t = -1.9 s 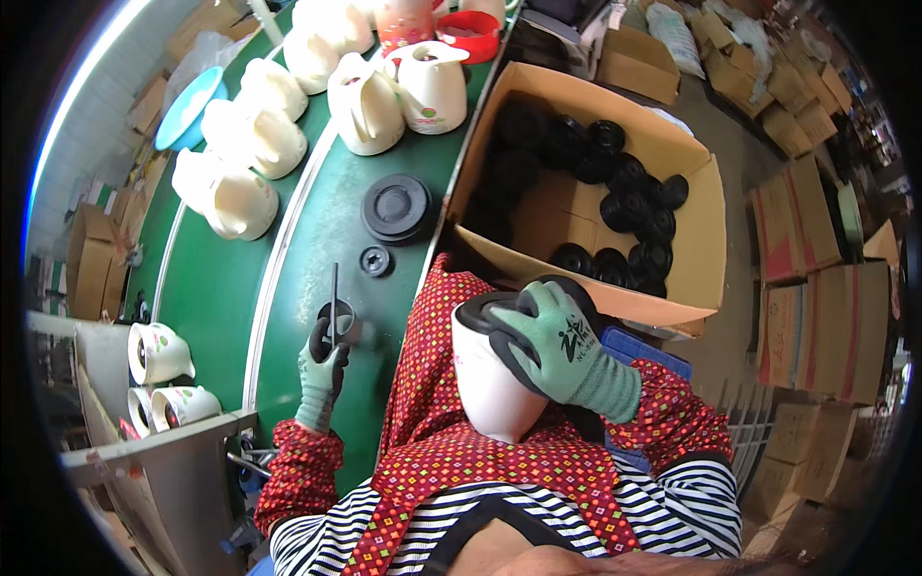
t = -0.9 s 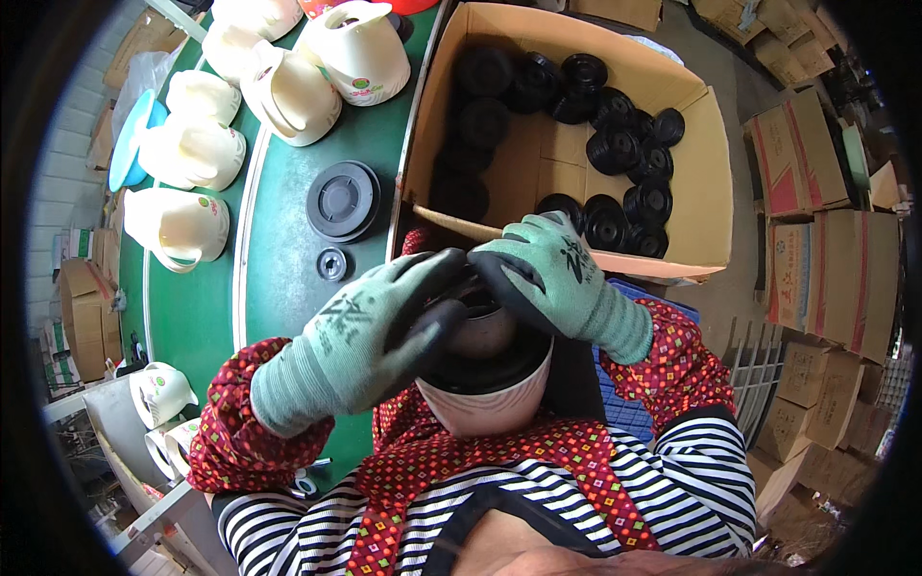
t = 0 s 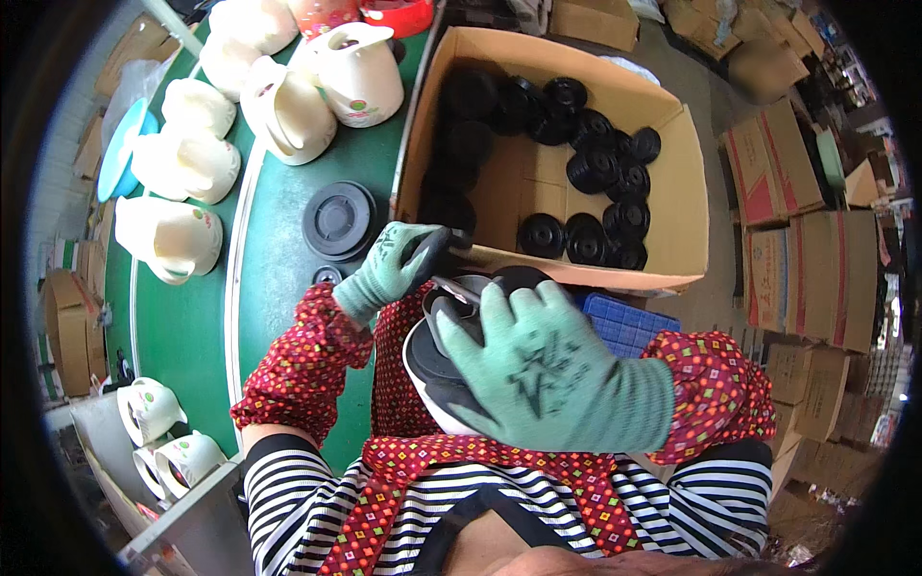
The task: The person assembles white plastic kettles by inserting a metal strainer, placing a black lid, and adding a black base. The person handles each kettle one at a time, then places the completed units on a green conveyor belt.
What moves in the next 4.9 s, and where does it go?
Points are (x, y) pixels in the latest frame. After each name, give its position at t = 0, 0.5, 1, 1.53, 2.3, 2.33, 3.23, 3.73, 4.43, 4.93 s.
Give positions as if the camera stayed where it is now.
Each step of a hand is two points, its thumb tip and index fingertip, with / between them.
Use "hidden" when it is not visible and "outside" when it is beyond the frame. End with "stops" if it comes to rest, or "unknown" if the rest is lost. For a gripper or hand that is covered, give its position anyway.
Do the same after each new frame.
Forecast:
white kettle with black base: (439, 377) (464, 399) (380, 319) (153, 295) (144, 280) stops
metal ring wrench with rod handle: (458, 298) (327, 343) (320, 360) (313, 379) stops
white kettle with flower print: (148, 409) (148, 409) (148, 409) (148, 409) (146, 392) (149, 386) (314, 354) (284, 381) (319, 386) (380, 390)
round black plastic base: (339, 219) (339, 219) (339, 219) (339, 219) (339, 219) (339, 219) (339, 219) (338, 214) (380, 324) (484, 312)
left hand: (434, 248)/(442, 227) (316, 376)/(311, 374) (367, 448)/(302, 386) (158, 312)/(167, 316) (154, 376)/(144, 388) (155, 370)/(145, 379) (288, 373)/(266, 335) (296, 386)/(295, 354) (330, 383)/(329, 354) (331, 377)/(309, 359)
right hand: (446, 392)/(454, 309) (497, 409)/(488, 341) (419, 208)/(386, 238) (361, 349)/(345, 324) (356, 350)/(338, 329) (355, 347)/(336, 325) (383, 305)/(369, 269) (338, 256)/(323, 200) (389, 375)/(369, 266) (459, 302)/(424, 273)

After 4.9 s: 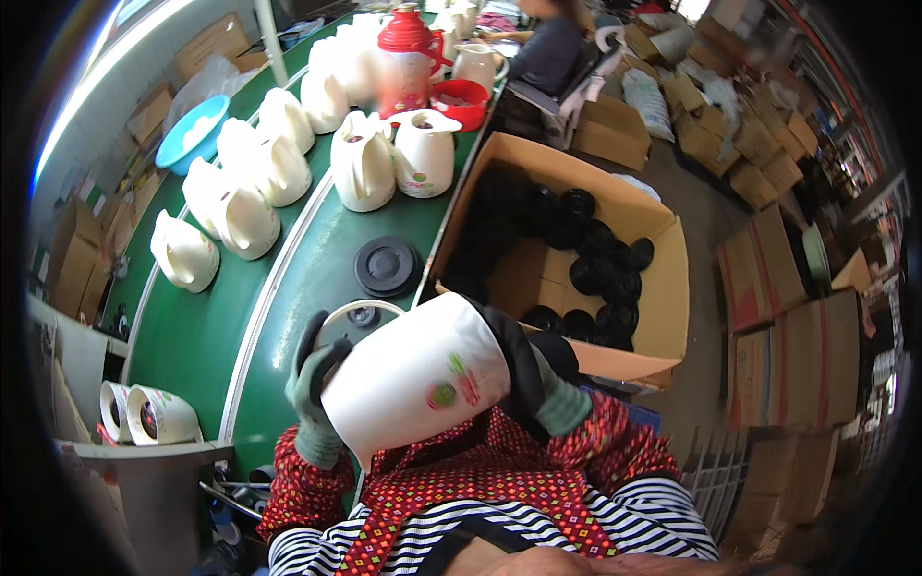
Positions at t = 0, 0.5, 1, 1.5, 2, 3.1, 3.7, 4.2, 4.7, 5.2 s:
metal ring wrench with rod handle: (326, 391) (326, 391) (326, 391) (326, 391) (326, 391) (326, 391) (326, 391) (365, 342) (494, 319) (502, 338)
white kettle with flower print: (415, 374) (424, 387) (421, 381) (402, 440) (428, 380) (422, 396) (496, 380) (482, 399) (497, 397) (508, 403)
round black plastic base: (497, 346) (512, 363) (507, 362) (465, 435) (522, 378) hidden (544, 338) (474, 360) (508, 367) (518, 372)
left hand: (365, 370)/(353, 347) (367, 372)/(348, 338) (363, 357)/(358, 326) (439, 417)/(450, 396) (373, 355)/(373, 332) (416, 442)/(421, 392) (345, 420)/(296, 369) (350, 373)/(346, 341) (500, 324)/(510, 277) (478, 368)/(495, 296)
right hand: (482, 329)/(456, 309) (486, 325)/(443, 319) (473, 346)/(450, 316) (490, 512)/(421, 454) (488, 355)/(481, 326) (455, 432)/(427, 394) (523, 324)/(531, 314) (490, 386)/(476, 366) (478, 302)/(469, 300) (500, 321)/(490, 314)

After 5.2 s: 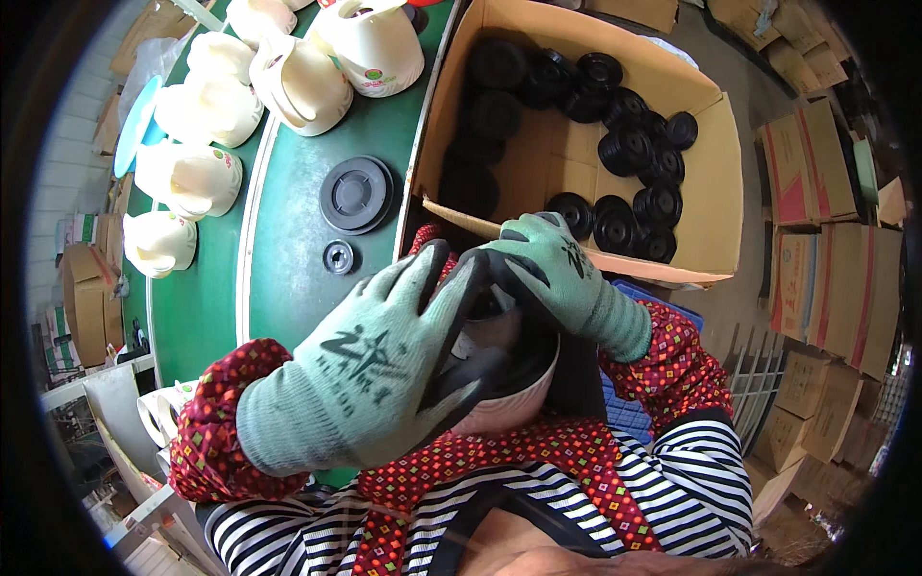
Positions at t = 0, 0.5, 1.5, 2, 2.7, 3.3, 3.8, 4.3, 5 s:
metal ring wrench with rod handle: (487, 317) (462, 296) (347, 329) (325, 351) (325, 351) (325, 351) (325, 351) hidden hidden
white kettle with flower print: (507, 386) (454, 374) (465, 361) (297, 272) (197, 237) stops
white kettle with flower print: (173, 410) (173, 410) (173, 410) (173, 410) (173, 410) (178, 379) (303, 316) (313, 376) (281, 362)
round black plastic base: (516, 353) (442, 342) (463, 304) hidden hidden hidden hidden hidden hidden
round black plastic base: (357, 194) (357, 194) (357, 194) (357, 194) (357, 194) (357, 194) (357, 194) (357, 194) (325, 241)
left hand: (452, 368)/(468, 258) (454, 226)/(471, 218) (347, 349)/(332, 340) (268, 373)/(267, 339) (206, 302)/(171, 316) (213, 371)/(198, 370) (300, 388)/(246, 364) (331, 369)/(335, 329) (297, 364)/(292, 319)
right hand: (492, 273)/(480, 257) (479, 359)/(482, 279) (479, 346)/(486, 298) (373, 223)/(366, 223) (385, 327)/(372, 302) (335, 327)/(321, 279) (377, 270)/(367, 242) (360, 322)/(355, 314) (336, 263)/(322, 187)

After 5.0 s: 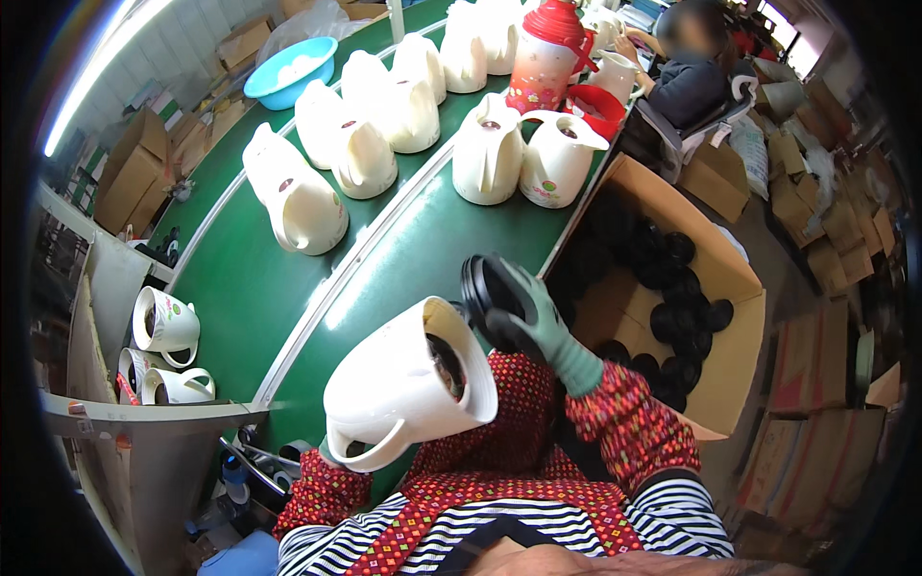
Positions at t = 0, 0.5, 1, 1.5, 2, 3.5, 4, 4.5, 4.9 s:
white kettle with flower print: (408, 383) (489, 415) (503, 441) (519, 439) (510, 460) (544, 474) (536, 456) (559, 467) (573, 439)
round black plastic base: (490, 302) (567, 390) (590, 425) (599, 412) (582, 429) hidden hidden hidden (586, 367)
left hand: (394, 390)/(397, 348) (447, 395)/(449, 363) (451, 410)/(454, 365) (449, 414)/(457, 397) (451, 428)/(456, 402) (492, 471)/(546, 408) (503, 503)/(543, 462) (516, 504)/(558, 463) (434, 442)/(432, 385)
right hand: (487, 325)/(495, 256) (576, 409)/(572, 338) (579, 461)/(599, 362) (592, 382)/(554, 354) (591, 382)/(543, 383) (557, 497)/(547, 451) (552, 493)/(542, 462) (623, 394)/(604, 355) (625, 371)/(612, 377)

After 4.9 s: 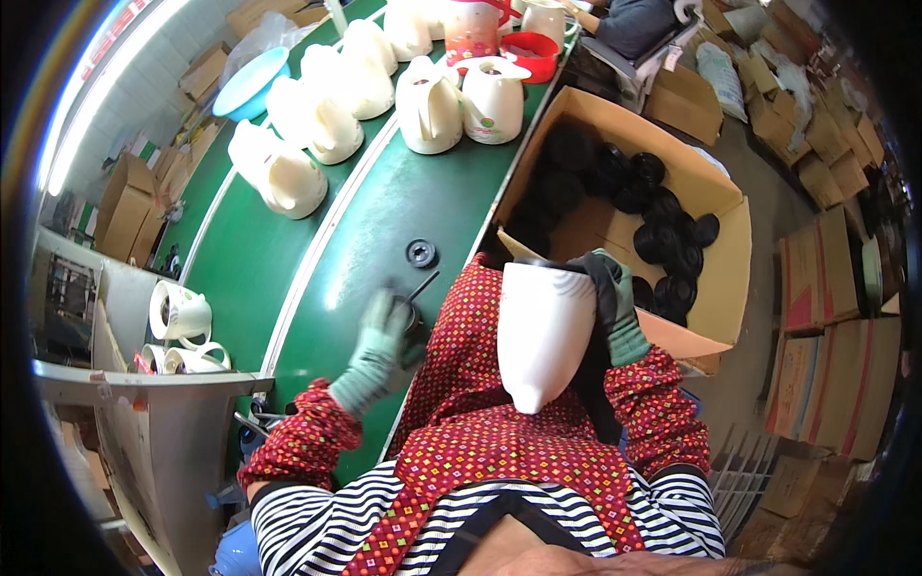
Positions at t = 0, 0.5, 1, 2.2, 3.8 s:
metal ring wrench with rod handle: (405, 312) (434, 273) (567, 240) (543, 275) (400, 309)
white kettle with flower print: (545, 331) (535, 345) (552, 337) (529, 314) (216, 233)
round black plastic base: (547, 265) (534, 312) (557, 318) (528, 295) hidden
left hand: (422, 366)/(407, 306) (398, 316)/(400, 282) (520, 269)/(540, 218) (517, 245)/(522, 236) (208, 250)/(203, 253)
right hand: (584, 259)/(574, 269) (561, 322)/(556, 304) (549, 253)/(547, 253) (538, 319)/(552, 260) (546, 314)/(539, 304)

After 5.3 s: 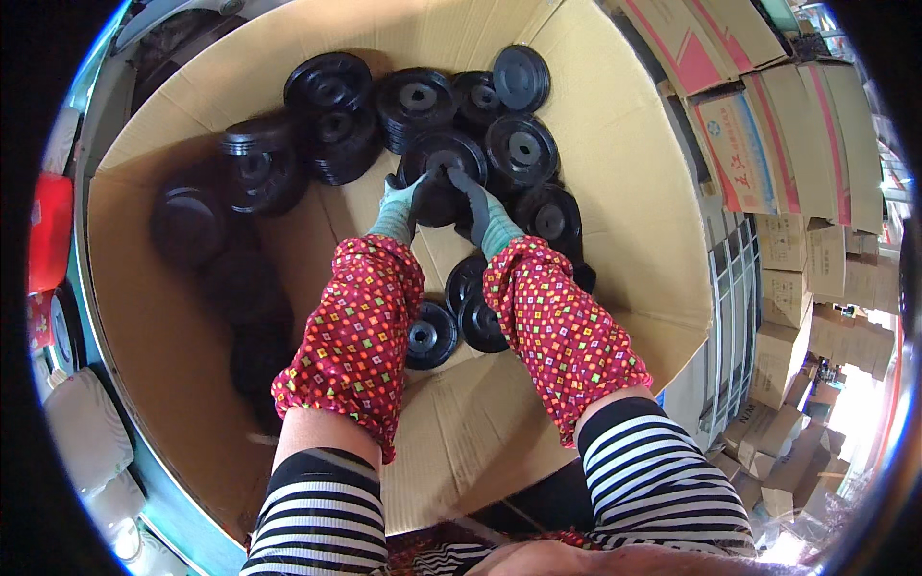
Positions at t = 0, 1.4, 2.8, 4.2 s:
stack of black plastic bases: (442, 173) (527, 146) (356, 184) (163, 547)
left hand: (431, 164)/(401, 170) (465, 162)/(459, 163) (229, 237)/(257, 179) (164, 532)/(150, 506)
right hand: (452, 172)/(446, 181) (559, 143)/(540, 142) (500, 363)/outside (141, 551)/(119, 480)

